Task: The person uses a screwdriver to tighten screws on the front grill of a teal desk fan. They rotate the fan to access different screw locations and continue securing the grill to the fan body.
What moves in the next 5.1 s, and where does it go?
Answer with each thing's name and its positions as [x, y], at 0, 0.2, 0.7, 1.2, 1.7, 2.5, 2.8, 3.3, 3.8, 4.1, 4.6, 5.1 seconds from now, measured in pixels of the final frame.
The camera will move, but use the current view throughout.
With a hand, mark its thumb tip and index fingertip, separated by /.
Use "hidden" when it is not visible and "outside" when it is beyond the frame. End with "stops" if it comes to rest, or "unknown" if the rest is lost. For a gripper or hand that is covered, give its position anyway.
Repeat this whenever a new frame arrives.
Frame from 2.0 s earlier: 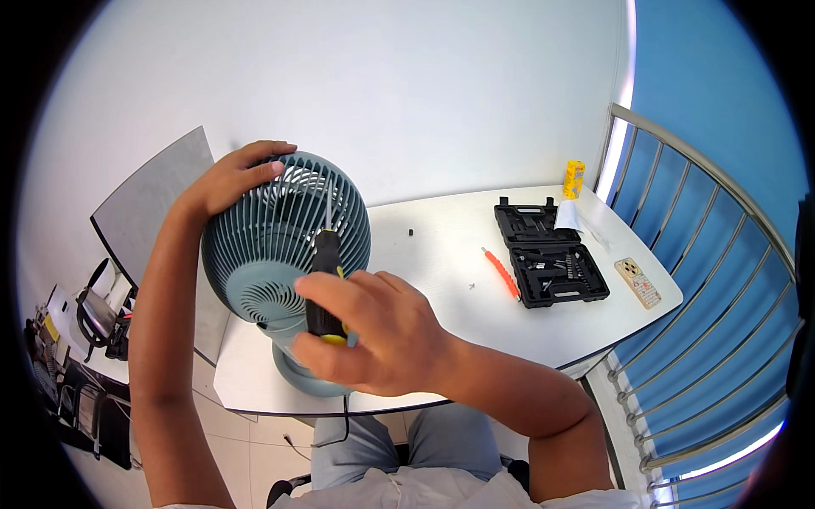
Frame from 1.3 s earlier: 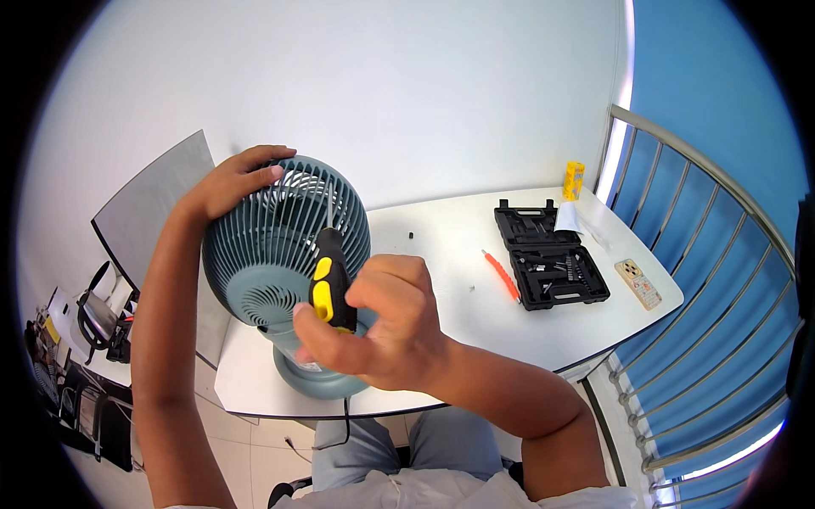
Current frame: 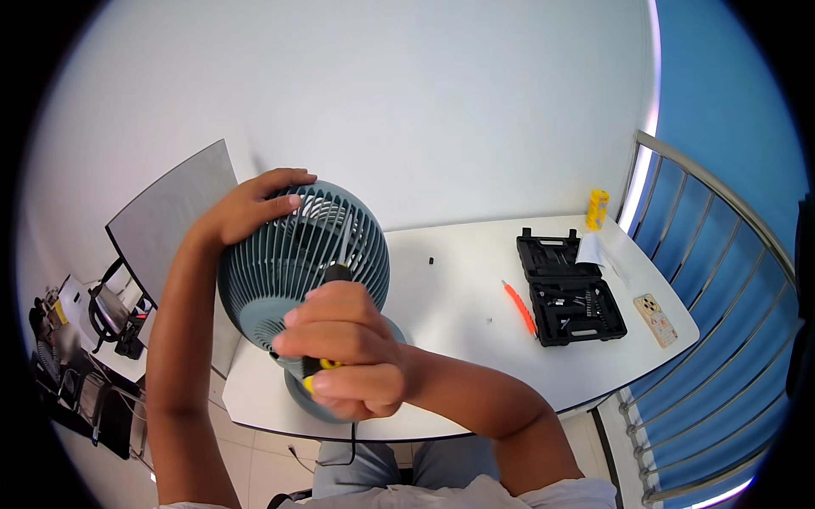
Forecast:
black and yellow screwdriver: [331, 299] [327, 293] [347, 289] [350, 286] [335, 280] [338, 294] [340, 294] [346, 291] [341, 299] [338, 292] stops
right hand: [296, 380]/[318, 381] [264, 379]/[308, 363] [298, 388]/[339, 383] [323, 421]/[326, 386] [275, 399]/[292, 377] [290, 388]/[309, 387] [298, 385]/[313, 387] [301, 399]/[334, 382] [305, 407]/[316, 396] [285, 402]/[319, 383] [309, 432]/[281, 384] [276, 389]/[303, 383]

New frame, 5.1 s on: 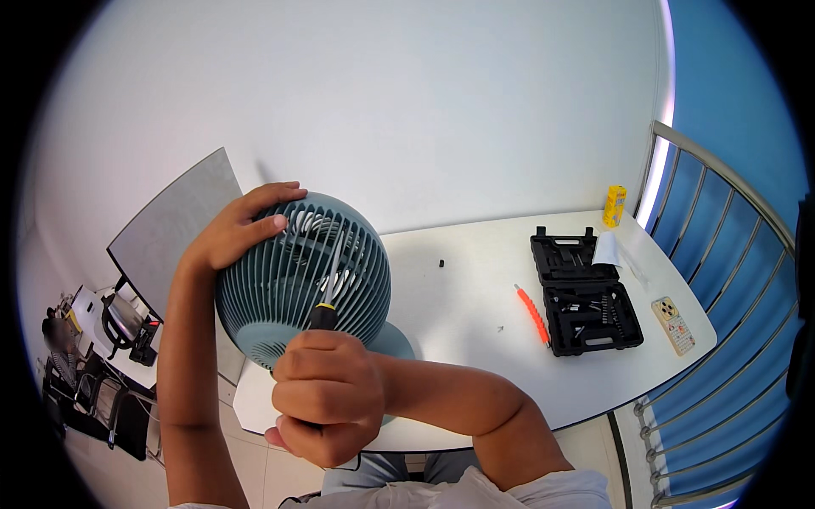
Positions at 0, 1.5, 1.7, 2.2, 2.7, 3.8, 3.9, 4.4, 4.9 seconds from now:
left hand: [286, 223]/[300, 196] [287, 224]/[300, 197] [288, 224]/[301, 196] [289, 225]/[306, 190] [330, 208]/[317, 192] [324, 211]/[323, 192] stops
right hand: [265, 423]/[288, 423] [281, 413]/[300, 410] [287, 411]/[302, 406] [287, 421]/[296, 415] [281, 425]/[290, 408] [308, 458]/[284, 397] [307, 460]/[277, 397] [314, 467]/[279, 400] [289, 425]/[293, 406]

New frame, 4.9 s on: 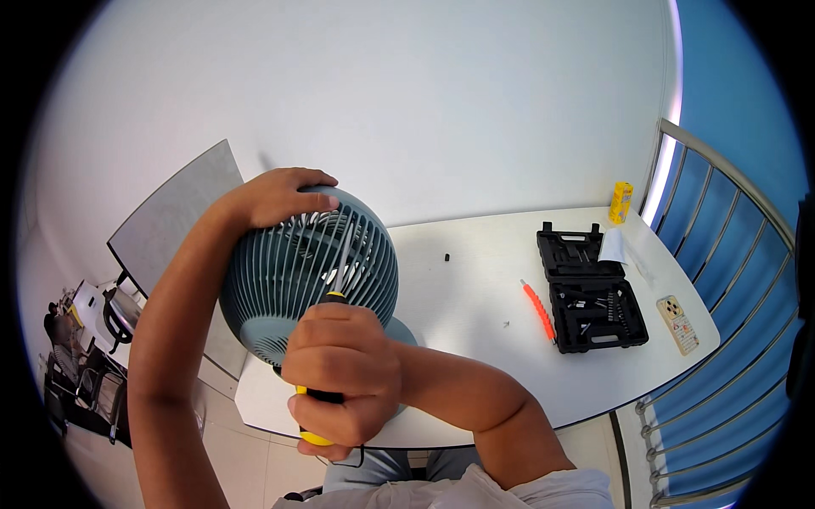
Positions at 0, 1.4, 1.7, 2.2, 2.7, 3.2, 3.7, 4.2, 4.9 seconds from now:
right hand: [294, 425]/[299, 406] [333, 464]/[309, 405] [312, 454]/[314, 405] [295, 426]/[298, 397] [287, 409]/[280, 401] [286, 408]/[305, 400] [281, 398]/[290, 398] [276, 406]/[281, 400] [284, 420]/[283, 409]

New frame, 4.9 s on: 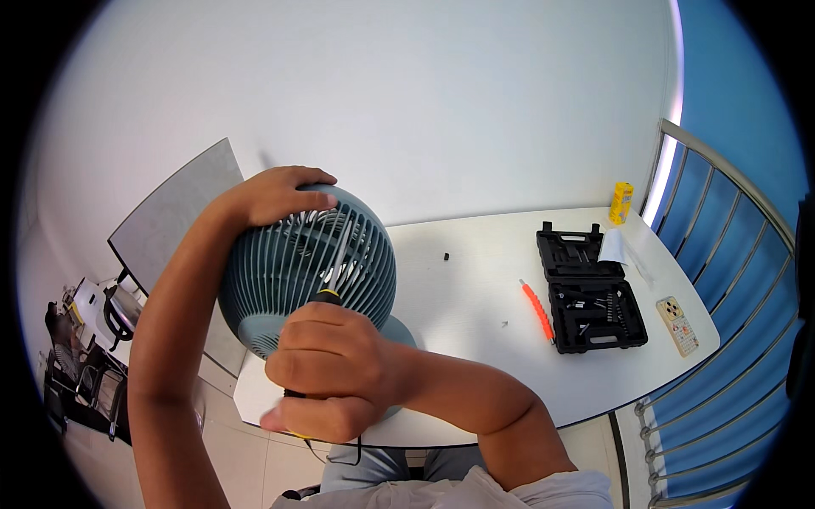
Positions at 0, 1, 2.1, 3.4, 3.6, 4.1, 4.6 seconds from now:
teal desk fan: [308, 282] [309, 283] [309, 289] [311, 279] [311, 280] [310, 282] [315, 302]
left hand: [327, 202]/[326, 183] [330, 202]/[327, 184] [333, 201]/[329, 184] [326, 202]/[325, 180] [326, 203]/[325, 181] [328, 203]/[327, 182] [350, 202]/[341, 184]
right hand: [279, 416]/[278, 405] [280, 413]/[271, 407] [299, 402]/[306, 405] [284, 413]/[284, 402] [291, 424]/[281, 404] [316, 438]/[300, 403] [303, 418]/[309, 392]

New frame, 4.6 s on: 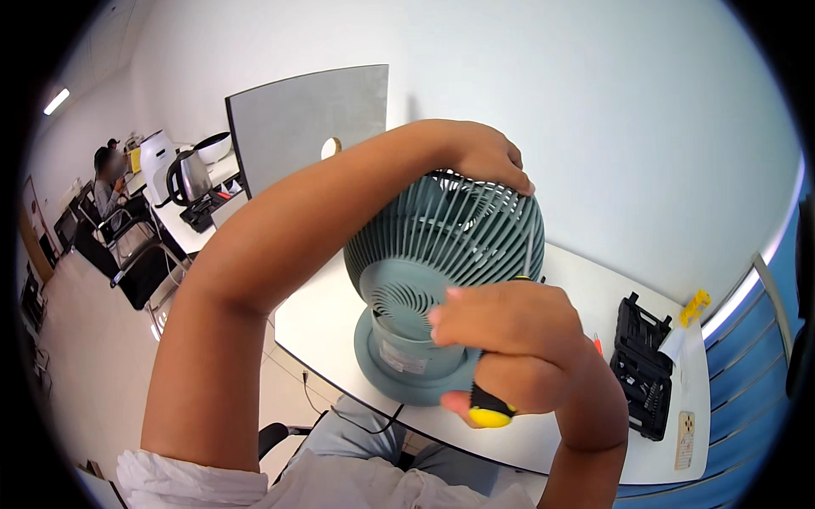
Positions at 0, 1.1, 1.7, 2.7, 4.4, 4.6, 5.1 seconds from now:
black and yellow screwdriver: [514, 305] [528, 308] [547, 306] [527, 305] [529, 301] [518, 304] [531, 309]
right hand: [437, 398]/[476, 377] [477, 410]/[483, 382] [490, 383]/[514, 384] [473, 383]/[479, 405] [462, 396]/[478, 379] [459, 397]/[473, 381] [456, 402]/[474, 378]

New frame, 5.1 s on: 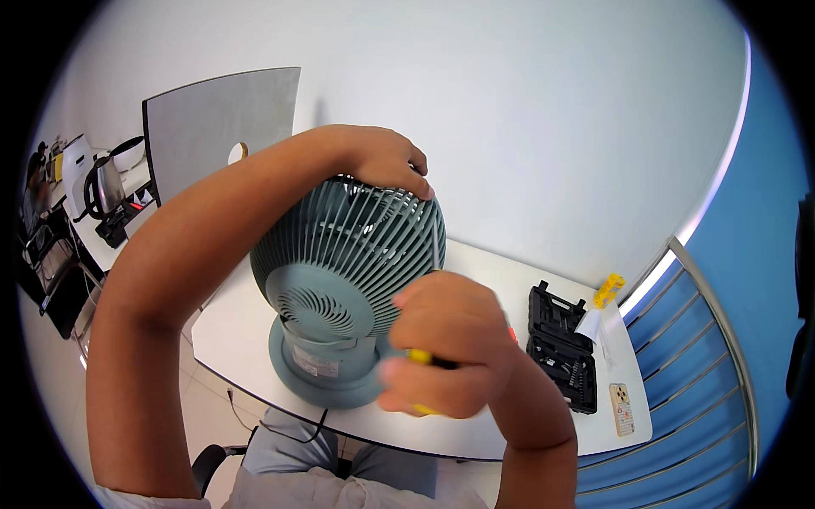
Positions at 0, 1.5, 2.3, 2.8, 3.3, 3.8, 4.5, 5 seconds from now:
black and yellow screwdriver: [430, 302] [420, 303] [417, 302] [409, 301] [405, 301] [417, 300] [397, 306] [386, 312]
right hand: [372, 397]/[383, 371] [371, 419]/[371, 381] [350, 418]/[356, 383] [345, 405]/[359, 387] [345, 414]/[339, 379] [331, 404]/[346, 382] [310, 401]/[347, 386] [323, 390]/[325, 385]

